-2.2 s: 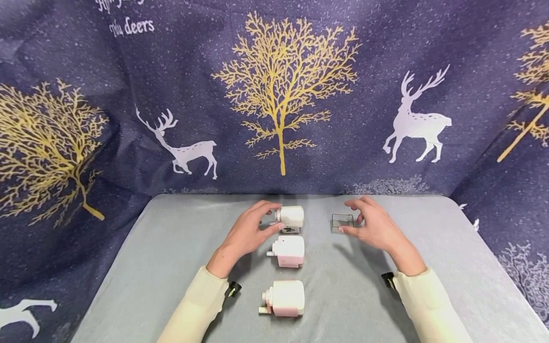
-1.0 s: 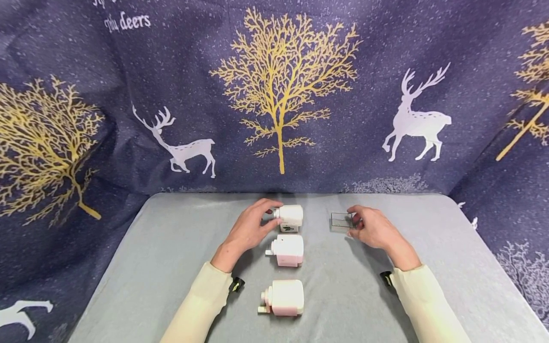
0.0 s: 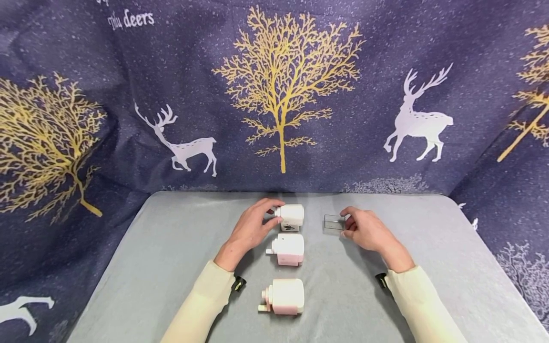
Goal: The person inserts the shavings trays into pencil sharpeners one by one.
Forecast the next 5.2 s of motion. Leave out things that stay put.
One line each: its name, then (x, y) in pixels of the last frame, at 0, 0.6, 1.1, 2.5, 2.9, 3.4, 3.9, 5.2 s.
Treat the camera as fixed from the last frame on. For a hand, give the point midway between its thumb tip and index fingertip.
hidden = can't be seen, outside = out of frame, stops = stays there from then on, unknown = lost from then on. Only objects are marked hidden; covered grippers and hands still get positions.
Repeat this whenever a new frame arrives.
clear plastic shavings tray: (335, 224) (332, 225) (327, 225) (315, 224) (312, 223) (310, 224) (308, 223) (304, 223)
right hand: (341, 225) (338, 225) (333, 224) (321, 223) (317, 223) (315, 222) (312, 222) (304, 224)

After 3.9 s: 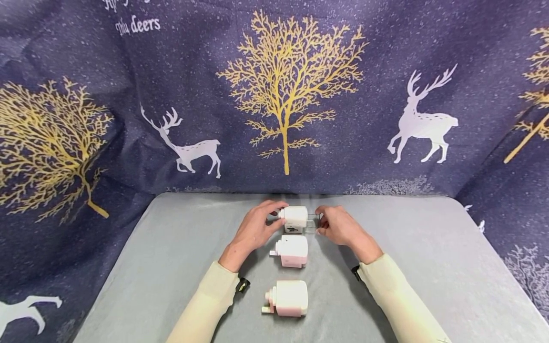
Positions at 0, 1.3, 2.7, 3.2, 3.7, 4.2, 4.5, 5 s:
right hand: (316, 224) (308, 226) stops

